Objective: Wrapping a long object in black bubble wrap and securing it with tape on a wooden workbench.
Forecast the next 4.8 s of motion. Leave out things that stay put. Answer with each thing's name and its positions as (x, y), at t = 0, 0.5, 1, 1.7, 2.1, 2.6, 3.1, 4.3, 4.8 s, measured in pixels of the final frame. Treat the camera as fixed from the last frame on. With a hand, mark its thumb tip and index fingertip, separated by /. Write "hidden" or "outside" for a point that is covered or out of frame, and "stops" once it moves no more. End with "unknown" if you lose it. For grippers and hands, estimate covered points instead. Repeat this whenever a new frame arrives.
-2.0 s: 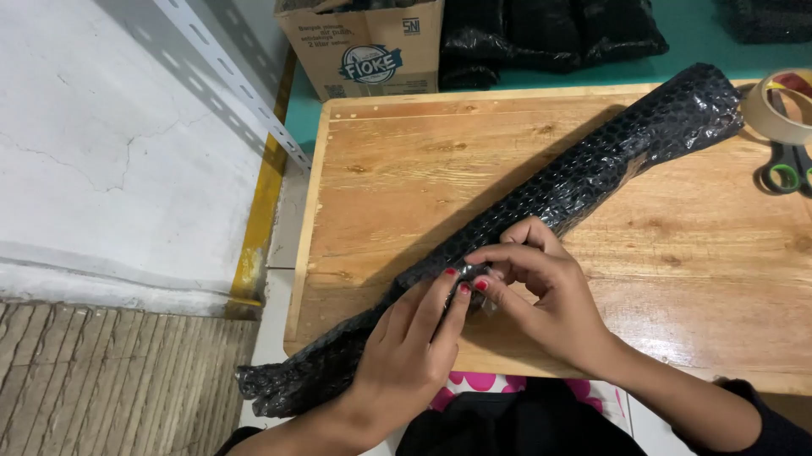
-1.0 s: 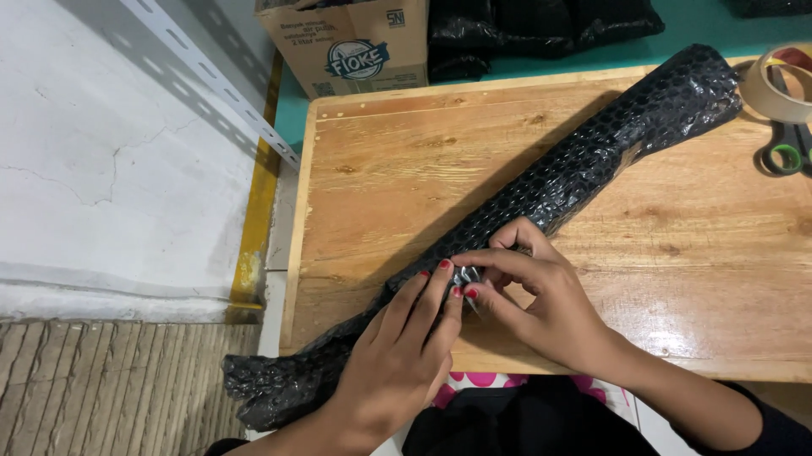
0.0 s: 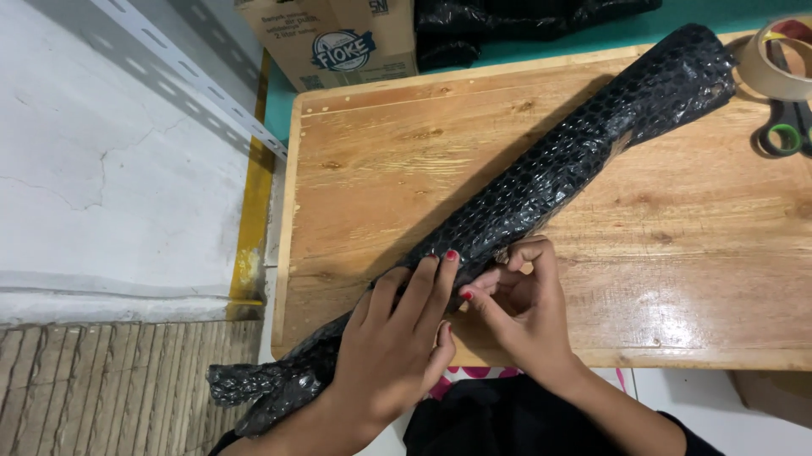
long package in black bubble wrap: (492, 218) (498, 222) (497, 230) (482, 235) (489, 194) (491, 180) (494, 179) (507, 185) (529, 198)
left hand: (444, 321)/(454, 259) (462, 304)/(458, 257) (457, 285)/(454, 259) (440, 297)/(436, 255) (410, 216)/(424, 159) (501, 152)/(494, 113) (498, 139)/(508, 129) (515, 187)/(522, 180) (525, 259)/(552, 162)
right hand: (468, 290)/(510, 272) (463, 284)/(506, 271) (550, 267)/(557, 255) (592, 210)/(563, 126) (612, 208)/(583, 133) (584, 183)/(554, 121) (544, 129)/(537, 129) (574, 199)/(538, 167) (650, 233)/(597, 184)

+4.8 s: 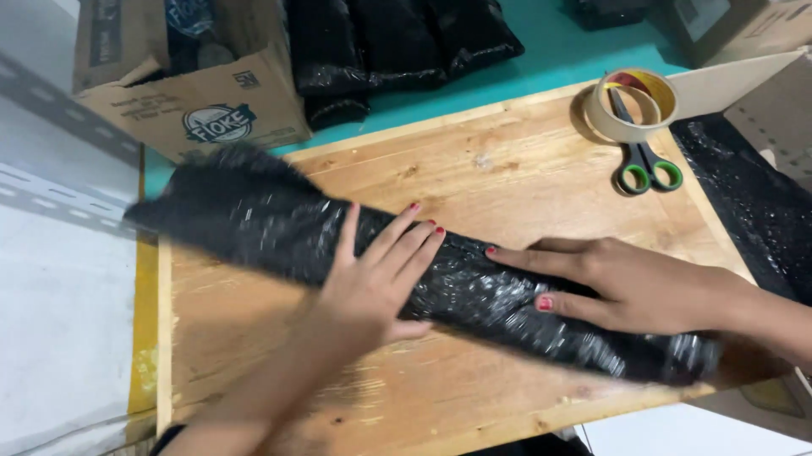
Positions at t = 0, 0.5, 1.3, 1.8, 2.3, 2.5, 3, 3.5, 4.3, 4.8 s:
long package in black bubble wrap: (425, 272) (440, 267) (439, 271) (446, 261) (440, 259) (435, 253) (434, 249) (432, 242) (433, 246) (431, 239)
left hand: (436, 329)/(440, 233) (393, 282)/(477, 250) (457, 438)/(480, 432) (440, 444)/(481, 423) (426, 433)/(472, 413) (434, 442)/(458, 406) outside/(460, 385) (453, 383)/(438, 366) (450, 428)/(408, 409) (410, 421)/(400, 415)
right hand: (539, 299)/(486, 249) (519, 350)/(490, 312) (528, 440)/(488, 425) (560, 447)/(504, 418) (579, 450)/(535, 419) (567, 400)/(530, 389) (547, 381)/(551, 352) (483, 419)/(513, 327) (486, 405)/(474, 360) (488, 403)/(476, 355)

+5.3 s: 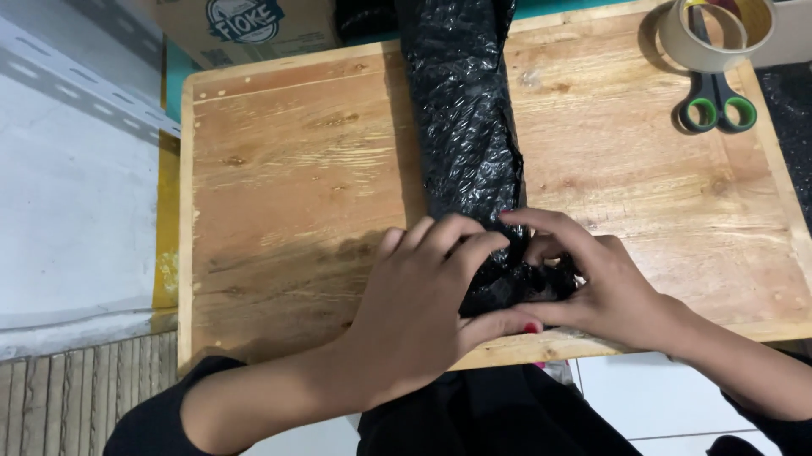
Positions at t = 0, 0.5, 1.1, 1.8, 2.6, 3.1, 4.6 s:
long package in black bubble wrap: (467, 146) (469, 141) (471, 128) (464, 177) (466, 147) (464, 140) (459, 136)
left hand: (535, 320)/(502, 243) (517, 285)/(499, 275) (522, 286)/(515, 279) (529, 408)/(536, 412) (524, 286)/(500, 273) (508, 275)/(500, 255) (424, 267)/(390, 291)
right hand: (514, 316)/(509, 218) (559, 300)/(538, 237) (587, 346)/(632, 294) (568, 405)/(539, 376) (544, 348)/(542, 315) (546, 299)/(541, 261) (527, 262)/(539, 226)

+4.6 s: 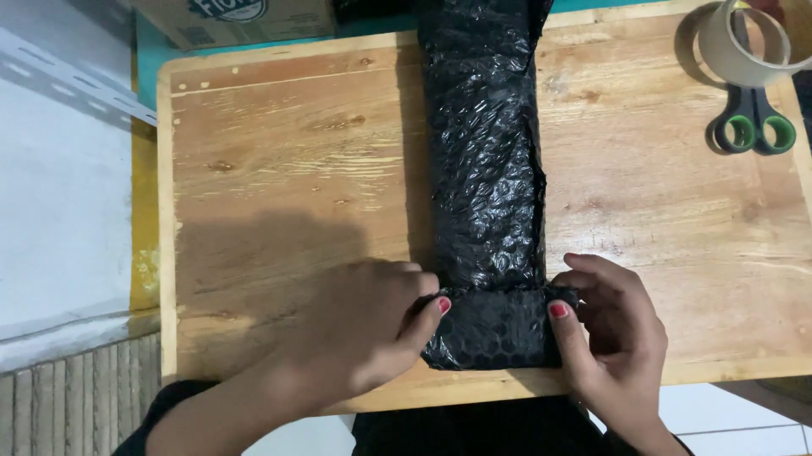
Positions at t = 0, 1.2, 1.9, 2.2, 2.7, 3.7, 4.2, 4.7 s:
long package in black bubble wrap: (487, 158) (486, 158) (487, 152) (485, 153) (479, 154) (473, 148) (475, 129) (476, 109)
left hand: (445, 304)/(407, 331) (491, 297)/(480, 300) (538, 399)/(540, 322) (523, 359)/(542, 321) (566, 403)/(557, 324) (549, 354)/(556, 342) unknown
right hand: (559, 303)/(573, 263) (547, 290)/(555, 255) (546, 287)/(568, 256) (549, 287)/(569, 253) (541, 286)/(540, 241) outside outside outside

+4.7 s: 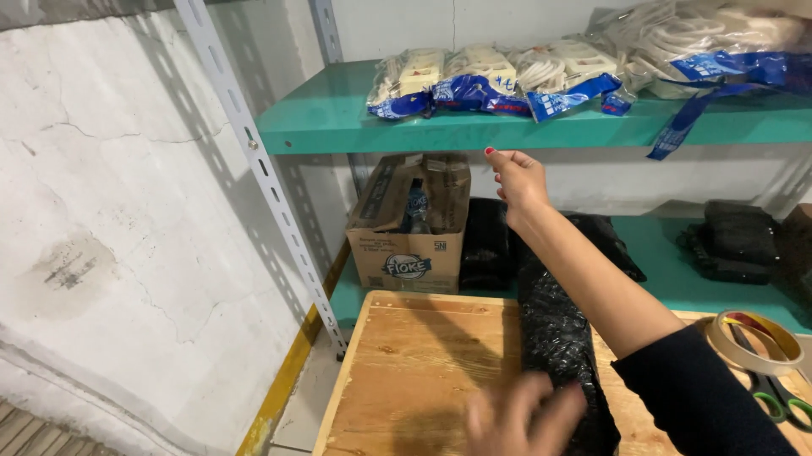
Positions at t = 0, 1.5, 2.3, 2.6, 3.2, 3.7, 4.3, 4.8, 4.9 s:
long package in black bubble wrap: (558, 336) (558, 336) (565, 408) (566, 404) (566, 380) (561, 361) (559, 357) stops
piece of clear tape: (486, 147) (562, 344) outside outside outside outside outside (704, 455) (714, 455)
left hand: (573, 443)/(576, 397) (557, 339)/(544, 304) outside outside outside outside (533, 440)/outside (531, 434)/(545, 424) (528, 428)/(550, 441)
right hand: (487, 155)/(488, 167) (560, 347)/(564, 348) outside outside outside outside outside outside/(701, 443) outside/(712, 446)

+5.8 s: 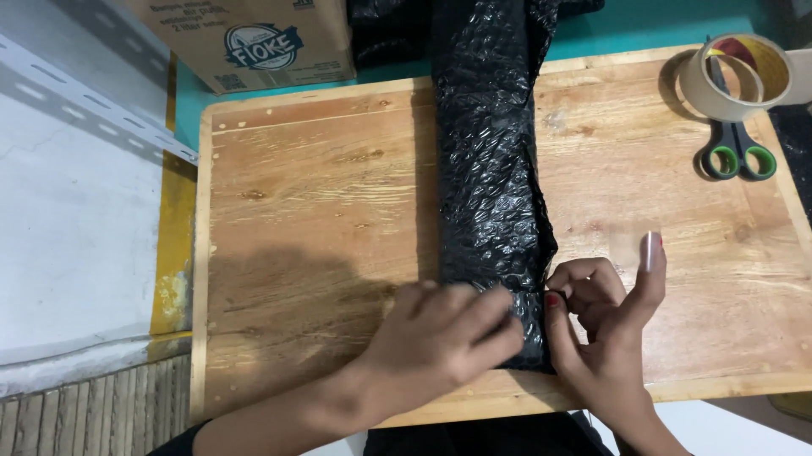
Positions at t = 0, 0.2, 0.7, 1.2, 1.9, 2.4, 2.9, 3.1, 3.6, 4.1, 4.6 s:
long package in black bubble wrap: (488, 171) (491, 170) (493, 183) stops
piece of clear tape: (651, 250) (651, 246) (587, 276) (526, 316) (496, 298) (490, 297) (490, 298) (488, 297) (481, 295) stops
left hand: (487, 324)/(507, 327) (504, 341)/(514, 312) (593, 425)/(525, 314) (595, 425)/(529, 331) (584, 420)/(527, 326) (581, 419)/(528, 325) (571, 420)/(530, 324) (569, 424)/(530, 322) (564, 425)/(531, 322) (556, 435)/(529, 319) (555, 442)/(544, 321)
right hand: (554, 300)/(650, 239) (555, 298)/(652, 233) (605, 293)/(600, 263) (548, 322)/(527, 309) (508, 293)/(518, 306) (504, 295)/(519, 308) (503, 297)/(520, 306) (501, 299)/(522, 308) (496, 305)/(536, 304) (495, 308)/(537, 305) (501, 305)/(557, 304)

